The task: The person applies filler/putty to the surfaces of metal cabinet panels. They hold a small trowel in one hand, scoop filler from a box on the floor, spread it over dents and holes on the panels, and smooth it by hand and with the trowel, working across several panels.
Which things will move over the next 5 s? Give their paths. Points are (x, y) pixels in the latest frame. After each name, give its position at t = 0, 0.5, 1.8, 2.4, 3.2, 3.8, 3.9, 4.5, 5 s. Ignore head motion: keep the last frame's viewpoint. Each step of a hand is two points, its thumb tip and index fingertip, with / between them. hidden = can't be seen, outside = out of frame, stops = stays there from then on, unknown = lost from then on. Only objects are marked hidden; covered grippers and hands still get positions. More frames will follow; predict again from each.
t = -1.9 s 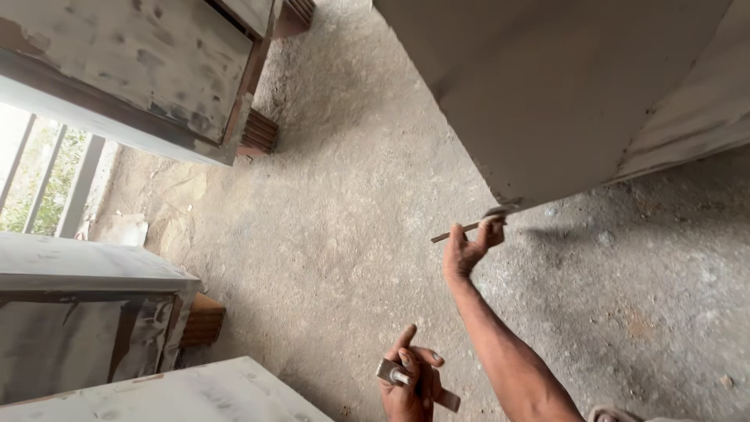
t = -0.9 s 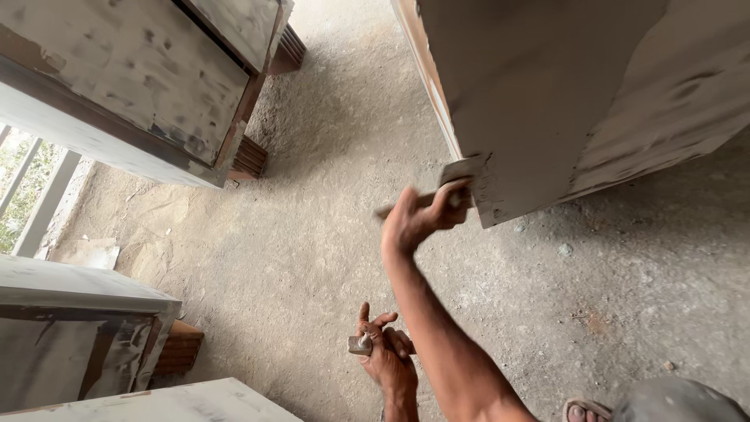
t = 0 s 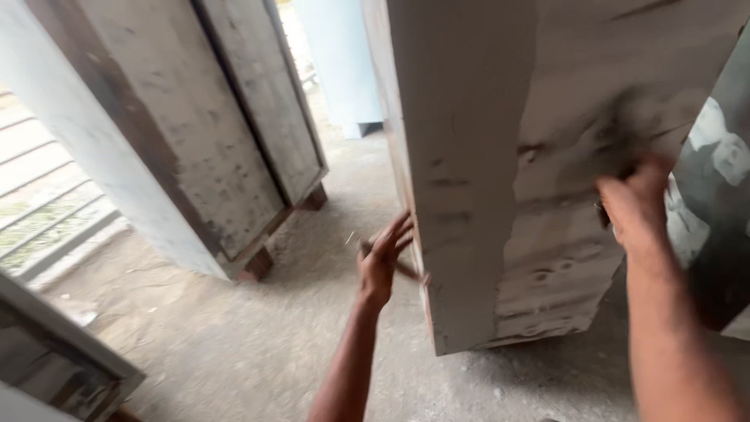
putty-covered flat trowel: (621, 158) outside (482, 255) (471, 357) (583, 243) outside outside outside (582, 150)
curved metal door handle: (390, 261) (406, 197) (376, 227) (361, 287) (389, 253) (393, 236) stops
left hand: (385, 236)/(402, 218) (399, 184)/(422, 167) (378, 219)/(405, 189) (358, 282)/(380, 266) (384, 238)/(395, 201) (393, 225)/(401, 193) (393, 225)/(400, 194) (391, 221)/(404, 194) (389, 227)/(406, 199)
right hand: (609, 179)/(625, 139) outside (477, 289)/(442, 263) (462, 379)/(443, 352) (597, 274)/(580, 262) outside outside outside (565, 201)/(545, 168)

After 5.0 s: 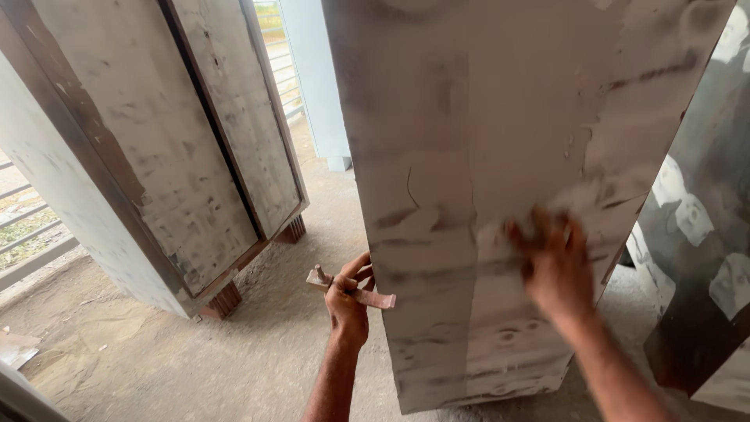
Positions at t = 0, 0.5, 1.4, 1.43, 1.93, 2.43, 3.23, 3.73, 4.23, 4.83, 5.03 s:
putty-covered flat trowel: (545, 213) (559, 249) (500, 384) (499, 387) (487, 413) outside (580, 276) hidden hidden (516, 316) (500, 362)
curved metal door handle: (352, 290) (361, 313) (327, 349) (328, 353) (335, 373) (335, 372) (347, 348) (366, 306) (363, 308) (354, 320) (346, 329)
left hand: (350, 282)/(370, 252) (359, 301)/(373, 274) (335, 333)/(347, 297) (336, 338)/(348, 301) (341, 362)/(350, 322) (342, 364)/(351, 325) (350, 338)/(366, 314) (368, 298)/(378, 262) (357, 294)/(364, 268) (351, 308)/(361, 278) (347, 313)/(354, 282)
right hand: (529, 263)/(509, 229) (548, 287)/(544, 256) (481, 405)/(478, 389) (480, 408)/(477, 392) (474, 417)/(463, 405) outside (591, 295)/(607, 270) unknown

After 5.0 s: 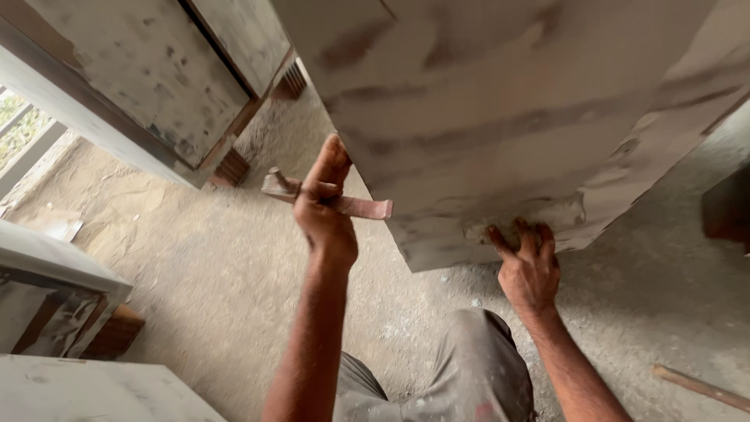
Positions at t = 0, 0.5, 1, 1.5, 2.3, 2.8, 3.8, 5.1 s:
putty-covered flat trowel: (524, 220) (498, 271) outside hidden hidden hidden outside hidden
curved metal door handle: (327, 199) (307, 217) (324, 167) (322, 157) (324, 157) (329, 156) (322, 160) (330, 165)
left hand: (323, 181)/(333, 140) (316, 200)/(317, 143) (322, 144)/(326, 67) (322, 132)/(331, 73) (322, 141)/(331, 86) (327, 143)/(337, 87) (321, 144)/(333, 92) (325, 151)/(340, 96)
right hand: (514, 247)/(493, 230) (493, 289)/(479, 271) (749, 162)/outside unknown

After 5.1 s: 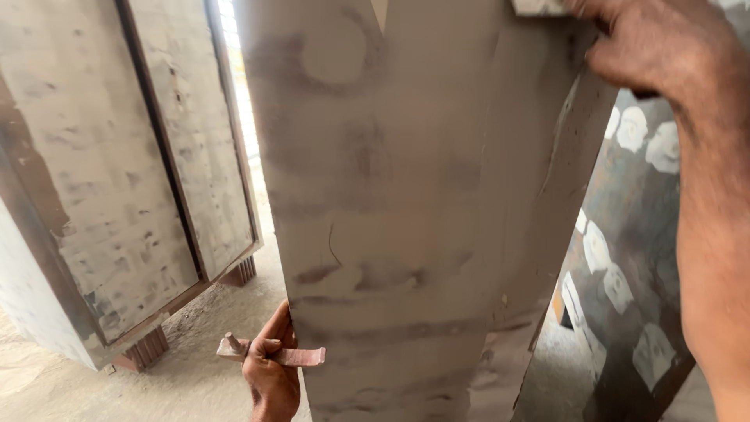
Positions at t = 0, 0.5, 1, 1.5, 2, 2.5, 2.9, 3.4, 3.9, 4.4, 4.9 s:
putty-covered flat trowel: hidden (549, 181) (509, 330) (490, 359) (573, 335) (530, 324) (505, 395) outside outside outside outside
curved metal door handle: (272, 353) (262, 359) (255, 363) (245, 365) (239, 371) (240, 385) (230, 392) (214, 411) outside outside outside
left hand: (272, 341)/(292, 301) (265, 345)/(287, 303) (260, 347)/(279, 305) (254, 348)/(270, 313) (252, 355)/(271, 319) (249, 369)/(270, 331) (241, 373)/(261, 332) (221, 403)/(239, 354) (222, 411)/(232, 362) outside/(234, 399) outside

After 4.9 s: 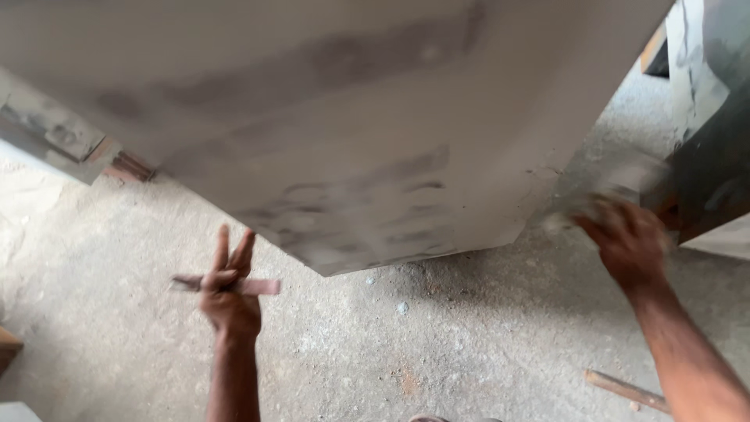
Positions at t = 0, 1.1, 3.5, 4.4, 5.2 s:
putty-covered flat trowel: (604, 193) (525, 196) outside (290, 223) hidden
curved metal door handle: (226, 285) (258, 292) (208, 291) outside hidden
left hand: (224, 272)/(228, 233) (257, 281)/(250, 240) (180, 279)/(200, 248) (182, 398)/(210, 346) unknown
right hand: (599, 233)/(569, 216) (507, 229)/(479, 207) (351, 189)/(340, 151) (295, 249)/(312, 234) unknown

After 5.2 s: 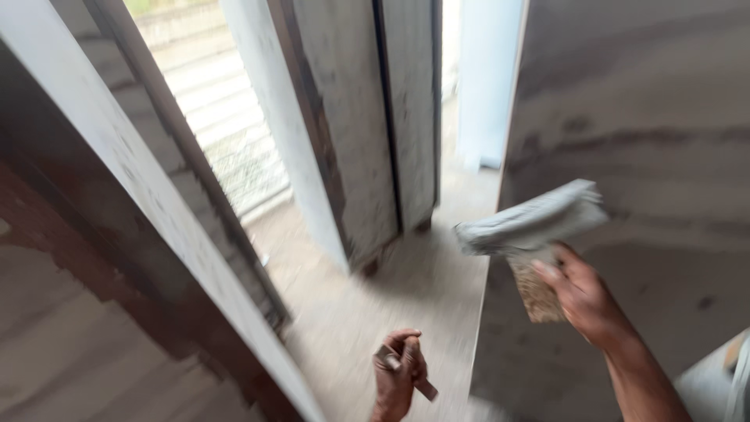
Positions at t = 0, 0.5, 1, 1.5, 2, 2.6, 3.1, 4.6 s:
putty-covered flat trowel: (533, 229) outside outside outside outside hidden hidden (563, 199)
curved metal door handle: (405, 373) (492, 158) (501, 169) (509, 132) (512, 135) (526, 141) (506, 148) (453, 151)
left hand: (414, 338)/(421, 335) (495, 147)/(489, 118) (504, 158)/(498, 142) (504, 141)/(511, 110) (513, 146)/(514, 121) (536, 131)/(525, 128) (497, 113)/(523, 129) (462, 136)/(501, 126)
right hand: (540, 263)/(530, 252) outside unknown

